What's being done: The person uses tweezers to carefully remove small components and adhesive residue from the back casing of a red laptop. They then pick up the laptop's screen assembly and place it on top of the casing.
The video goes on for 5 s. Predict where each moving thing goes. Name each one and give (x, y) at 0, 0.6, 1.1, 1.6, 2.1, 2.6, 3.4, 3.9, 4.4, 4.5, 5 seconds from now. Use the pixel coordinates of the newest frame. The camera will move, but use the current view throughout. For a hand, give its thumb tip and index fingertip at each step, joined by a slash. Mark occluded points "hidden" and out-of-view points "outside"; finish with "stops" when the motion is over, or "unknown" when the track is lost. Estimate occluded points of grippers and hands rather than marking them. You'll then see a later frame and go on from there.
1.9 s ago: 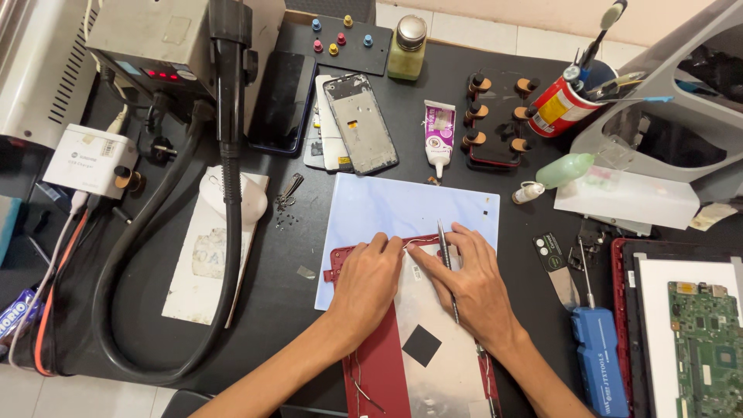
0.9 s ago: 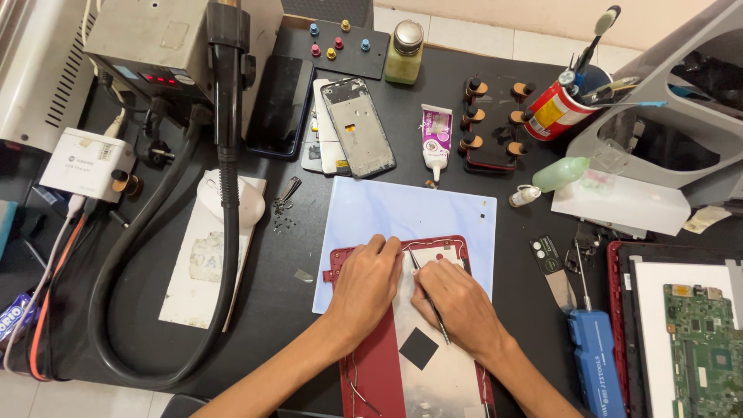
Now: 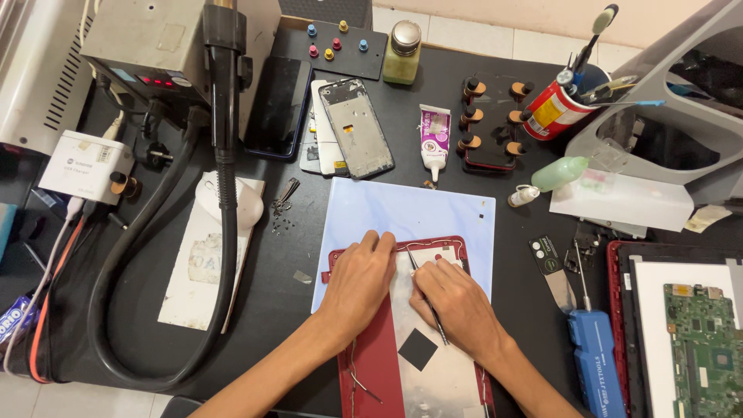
red laptop back casing: (409, 338) (408, 338) (409, 339) (409, 338) (408, 339) (409, 338) (406, 339) (393, 340) stops
metal tweezers: (428, 298) (428, 297) (429, 298) (429, 297) (428, 298) (429, 297) (437, 284) stops
left hand: (386, 261)/(386, 251) (382, 264)/(384, 255) (395, 251)/(382, 253) (384, 247)/(378, 245) (381, 241)/(372, 242) (383, 249)/(371, 250) (380, 247)/(372, 248) (396, 250)/(392, 240) (393, 242)/(388, 240) (391, 240)/(384, 241) (387, 243)/(384, 238)
right hand: (413, 291)/(422, 284) (413, 292)/(422, 285) (415, 291)/(423, 285) (415, 289)/(421, 282) (415, 289)/(421, 283) (416, 289)/(422, 283) (426, 282)/(413, 239) (426, 285)/(427, 249) (428, 285)/(427, 250) (429, 285)/(427, 250) (427, 284)/(414, 243)

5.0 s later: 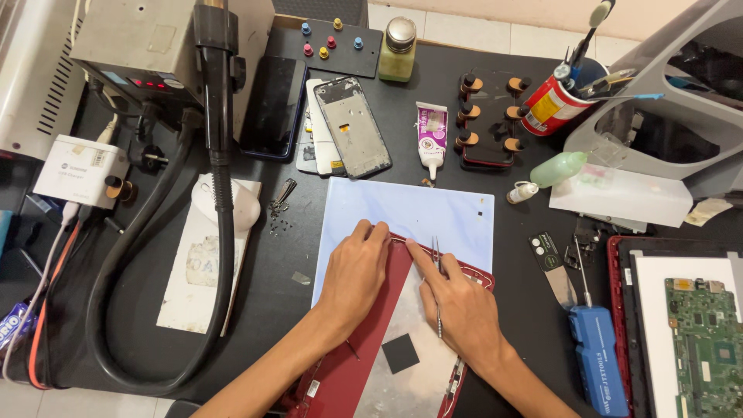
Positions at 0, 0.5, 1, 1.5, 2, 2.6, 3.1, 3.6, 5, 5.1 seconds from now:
red laptop back casing: (392, 343) (392, 343) (393, 344) (382, 347) (360, 345) stops
metal tweezers: (438, 288) (439, 284) (437, 282) (438, 292) (453, 296) (441, 290) stops
left hand: (384, 243)/(382, 238) (382, 235)/(377, 236) (380, 238)/(376, 237) (392, 239)/(389, 233) (405, 248)/(401, 243) (404, 247)/(399, 240) (392, 250)/(398, 236) (393, 254)/(399, 243) (402, 243)/(403, 238) (397, 245)/(399, 238)
right hand: (425, 285)/(412, 243) (424, 282)/(407, 245) (422, 281)/(401, 238) (423, 288)/(411, 249) (441, 291)/(423, 259) (428, 287)/(412, 247) (429, 290)/(415, 250) stops

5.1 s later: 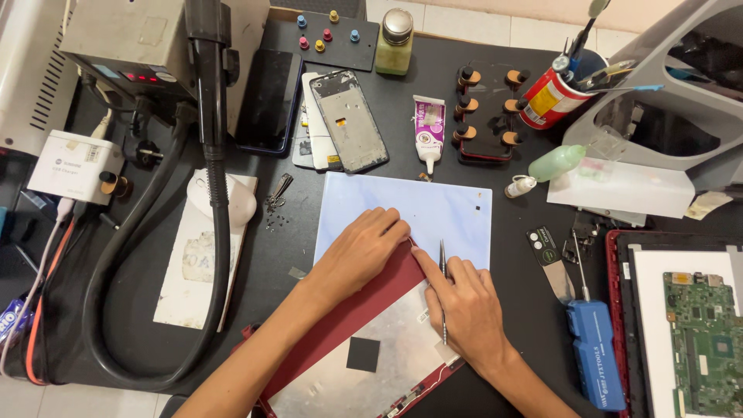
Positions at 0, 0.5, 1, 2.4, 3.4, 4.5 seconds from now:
left hand: (396, 244)/(399, 237) (387, 251)/(396, 244) (382, 266)/(396, 245) (403, 270)/(399, 269) (398, 266)/(392, 261) (382, 252)/(383, 246)

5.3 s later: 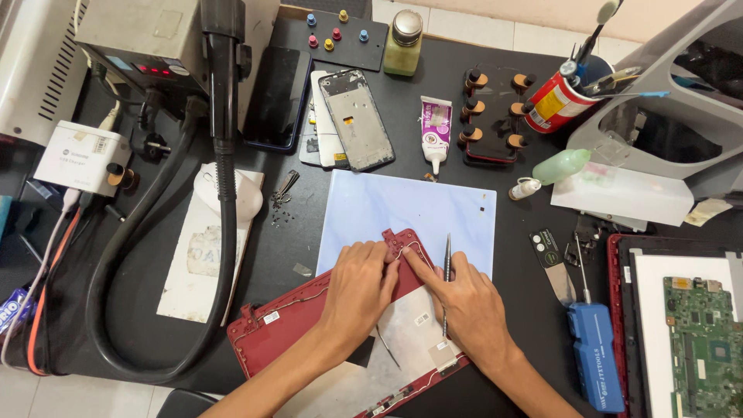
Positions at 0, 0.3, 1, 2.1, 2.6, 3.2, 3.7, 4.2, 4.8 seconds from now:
red laptop back casing: (352, 339) (353, 341) (351, 343) (353, 342) (383, 342) (398, 346) stops
metal tweezers: (447, 284) (445, 285) (442, 284) (443, 286) (457, 252) (441, 272) (442, 273) (443, 274) (468, 274)
left hand: (395, 265)/(387, 263) (393, 268)/(387, 264) (393, 270)/(388, 264) (385, 246)/(378, 240) (382, 245)/(387, 231) (386, 245)/(386, 238) (384, 247)/(386, 237) (383, 259)/(386, 250) (393, 259)/(409, 229)
right hand: (431, 287)/(407, 250) (432, 286)/(404, 249) (434, 287)/(402, 253) (433, 281)/(400, 253) (456, 276)/(420, 244) (427, 276)/(406, 245) (430, 276)/(406, 247) (430, 275)/(406, 246) (454, 258)/(449, 234)

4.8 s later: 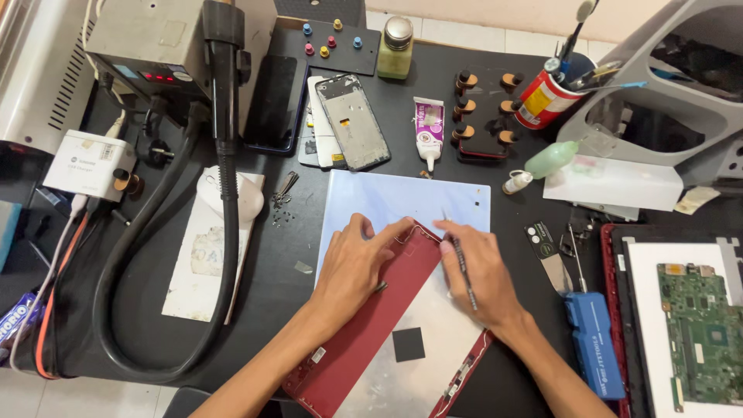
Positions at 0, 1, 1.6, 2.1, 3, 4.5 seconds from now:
red laptop back casing: (398, 333) (429, 330) (461, 336) (461, 336) (428, 332) (448, 325)
metal tweezers: (463, 267) (523, 307) stops
green circuit board: (701, 331) (701, 331) (701, 331) (701, 331) (719, 349) outside
left hand: (388, 253)/(402, 224) (400, 256)/(403, 220) (664, 410)/(692, 386) outside/(684, 394) (446, 285)/(470, 215) (712, 379)/(695, 351)
right hand: (446, 249)/(440, 226) (519, 372)/(557, 324) (710, 388)/outside (715, 396)/outside (693, 385)/outside (742, 410)/outside

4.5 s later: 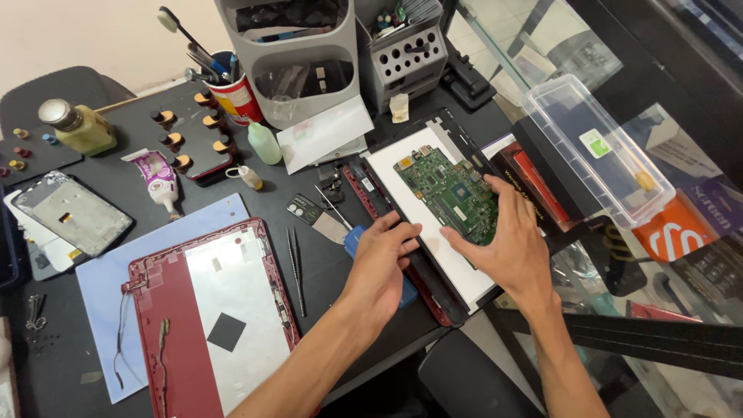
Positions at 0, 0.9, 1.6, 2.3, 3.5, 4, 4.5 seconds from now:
red laptop back casing: (218, 329) (218, 329) (218, 329) (218, 329) (218, 329) (152, 404) (148, 397)
laptop screen panel: (443, 211) (410, 217) (149, 287) (69, 273) (250, 324) (241, 326) (243, 322)
green circuit board: (450, 197) (481, 192) (446, 193) (431, 198) stops
left hand: (416, 228)/(414, 214) (359, 206)/(361, 191) (45, 307)/(59, 270) (63, 373)/(27, 338) (151, 354)/(124, 332) (140, 350)/(119, 326) (136, 363)/(131, 337)
right hand: (446, 234)/(491, 178) (476, 224)/(519, 189) (419, 231)/(457, 192) (131, 402)/(149, 270) (255, 307)/(253, 279) (246, 307)/(246, 277) (246, 305)/(244, 275)

